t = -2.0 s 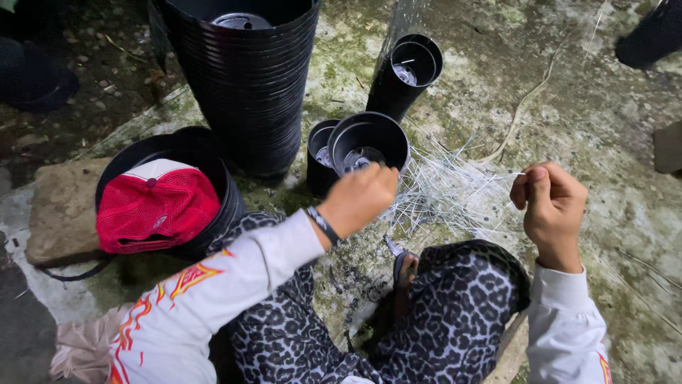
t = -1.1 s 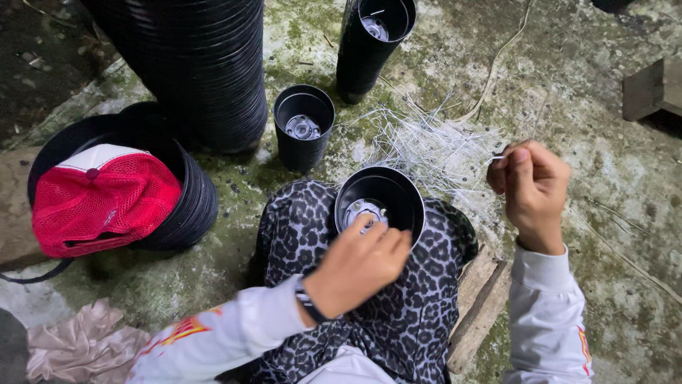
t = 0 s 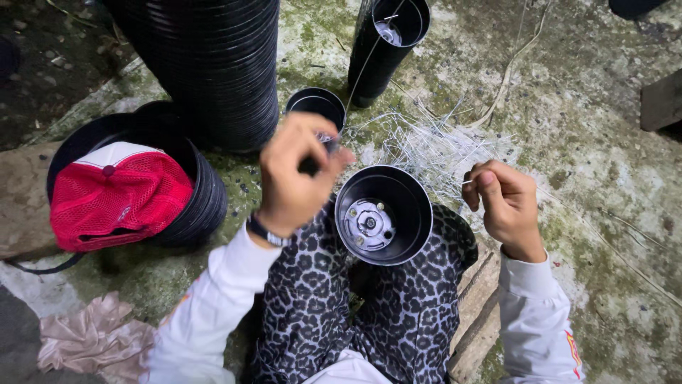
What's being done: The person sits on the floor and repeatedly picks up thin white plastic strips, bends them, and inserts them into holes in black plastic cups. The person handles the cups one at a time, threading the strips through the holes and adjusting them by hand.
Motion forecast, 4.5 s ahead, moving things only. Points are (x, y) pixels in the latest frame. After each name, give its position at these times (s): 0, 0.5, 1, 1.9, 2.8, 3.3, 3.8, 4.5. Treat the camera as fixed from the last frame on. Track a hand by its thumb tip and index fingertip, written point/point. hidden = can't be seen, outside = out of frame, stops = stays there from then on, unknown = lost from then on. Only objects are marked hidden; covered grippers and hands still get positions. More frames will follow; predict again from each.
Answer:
small black plastic pot: (384, 214) (384, 214) (354, 224) (345, 223) (415, 235) (413, 237) (397, 226) (383, 224)
thin white wire hanger: (357, 91) (333, 96) (355, 116) (332, 114) (388, 111) (354, 120) (460, 139) (438, 122)
left hand: (355, 156)/(328, 156) (320, 160)/(331, 160) (306, 163)/(317, 164) (313, 160)/(321, 160) (320, 170)/(322, 169) (300, 171)/(300, 167) (347, 172)/(351, 169) (331, 163)/(336, 159)
right hand: (483, 171)/(470, 188) (453, 185)/(446, 198) (426, 204)/(418, 211) (394, 235)/(393, 233) (420, 236)/(432, 205) (425, 232)/(426, 213) (412, 221)/(433, 213) (412, 209)/(432, 209)

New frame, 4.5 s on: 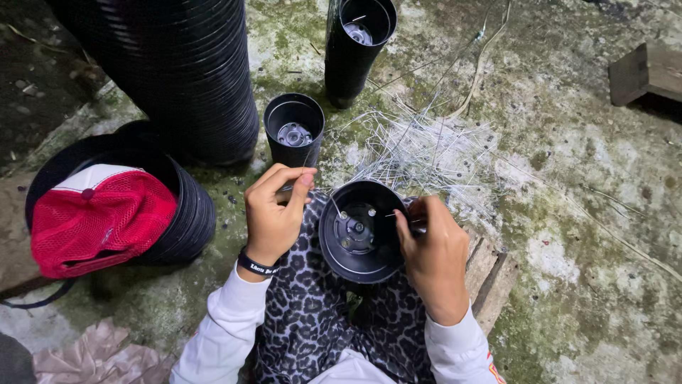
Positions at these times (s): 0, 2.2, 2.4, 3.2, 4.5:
small black plastic pot: (364, 231) (375, 219) (377, 235) (365, 212) (366, 200)
thin white wire hanger: (410, 123) (362, 174) (354, 166) (396, 110) (399, 122)
right hand: (396, 211)/(416, 209) (406, 219)/(411, 217) (419, 214)/(419, 212) (391, 169)/(397, 160) (381, 221)/(386, 207)

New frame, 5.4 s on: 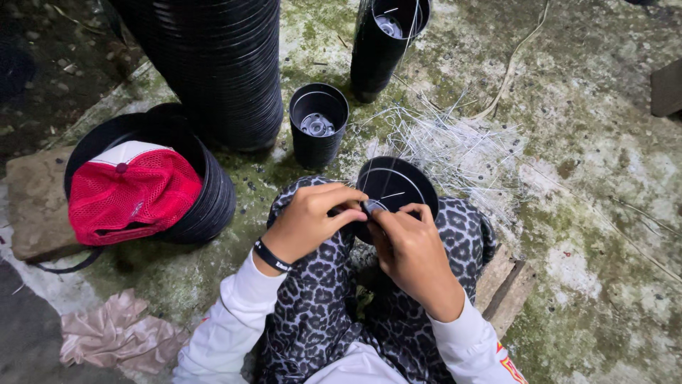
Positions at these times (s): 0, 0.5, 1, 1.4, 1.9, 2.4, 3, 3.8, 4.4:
small black plastic pot: (395, 194) (394, 198) (391, 197) (393, 198) (391, 199) (389, 204) (383, 205) (383, 201) (390, 181)
thin white wire hanger: (394, 107) (379, 110) (366, 111) (377, 109) (344, 128) (361, 133) (397, 134) (419, 129) (471, 120)
left hand: (364, 215)/(363, 198) (368, 240)/(362, 217) (366, 244)/(361, 230) (370, 241)/(361, 229) (383, 231)/(386, 225) (394, 232)/(391, 221) (402, 218)/(397, 213) (381, 242)/(373, 226) (395, 227)/(390, 223)
right hand: (372, 228)/(371, 216) (378, 245)/(375, 236) (379, 248)/(374, 237) (378, 244)/(378, 237) (405, 241)/(403, 228) (400, 230)/(401, 224) (401, 236)/(402, 232) (399, 246)/(401, 240) (415, 217)/(422, 218)

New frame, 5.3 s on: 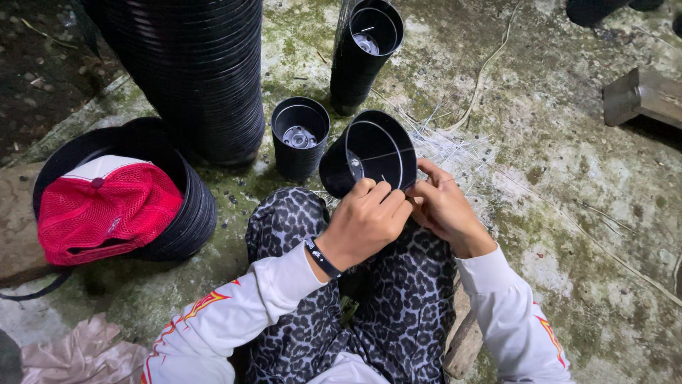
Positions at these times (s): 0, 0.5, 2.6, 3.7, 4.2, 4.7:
small black plastic pot: (369, 158) (370, 168) (367, 206) stops
thin white wire hanger: (426, 144) (410, 187) hidden (390, 130) (390, 136) (367, 140)
left hand: (403, 208)/(395, 212) (413, 237)/(420, 226) (389, 229)/(385, 224) (371, 230)/(376, 227) (376, 239)/(370, 231) (368, 231)/(356, 233)
right hand: (410, 188)/(402, 167) (410, 174)/(397, 164) (367, 221)/(367, 209) (377, 203)/(379, 201) (383, 221)/(379, 212) (375, 245)/(379, 235)

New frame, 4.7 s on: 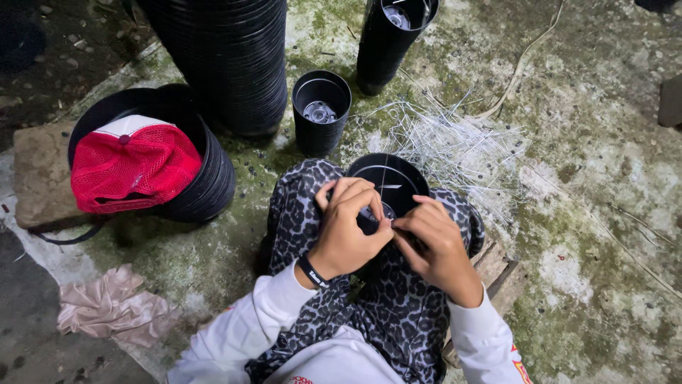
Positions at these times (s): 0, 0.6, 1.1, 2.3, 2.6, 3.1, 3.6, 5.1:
small black plastic pot: (386, 192) (389, 192) (387, 191) (398, 197) (387, 206) (392, 201) (391, 199) (388, 207)
thin white wire hanger: (396, 123) (405, 124) (405, 120) (393, 65) (407, 106) (432, 113) (417, 110) (409, 117)
left hand: (387, 220)/(374, 220) (389, 227)/(387, 213) (384, 229)/(386, 214) (399, 202)/(392, 181) (398, 73)/(385, 26) (487, 16)/(472, 61) outside/(468, 40) outside/(471, 4)
right hand: (394, 235)/(398, 225) (396, 239)/(397, 228) (397, 234)/(398, 225) (397, 225)/(400, 190) (393, 246)/(398, 227) (363, 233)/(383, 230) (366, 238)/(382, 234) (360, 243)/(369, 240)

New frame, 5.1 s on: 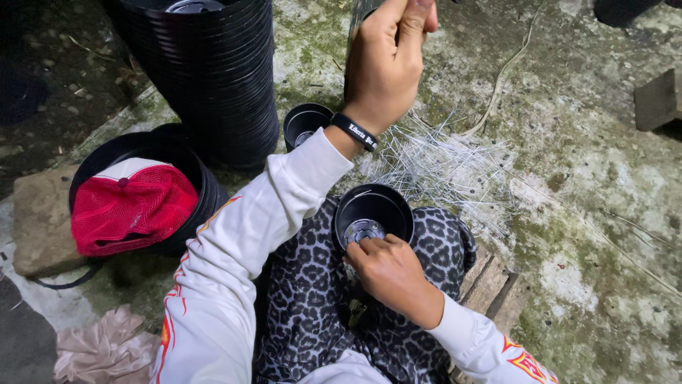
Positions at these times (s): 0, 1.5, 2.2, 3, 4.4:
small black plastic pot: (373, 221) (384, 1) (404, 18) stops
thin white wire hanger: (389, 133) outside outside outside outside
thin white wire hanger: hidden hidden (381, 70) (389, 66) (445, 77)
left hand: outside/(426, 30) (394, 182)/(386, 162) (369, 178)/(368, 156) (354, 201)/(353, 171) (422, 125)/(420, 97)
right hand: (349, 259)/(358, 254) (375, 34)/(385, 29) (408, 195)/(415, 175) (350, 125)/(357, 121) (412, 159)/(415, 148)

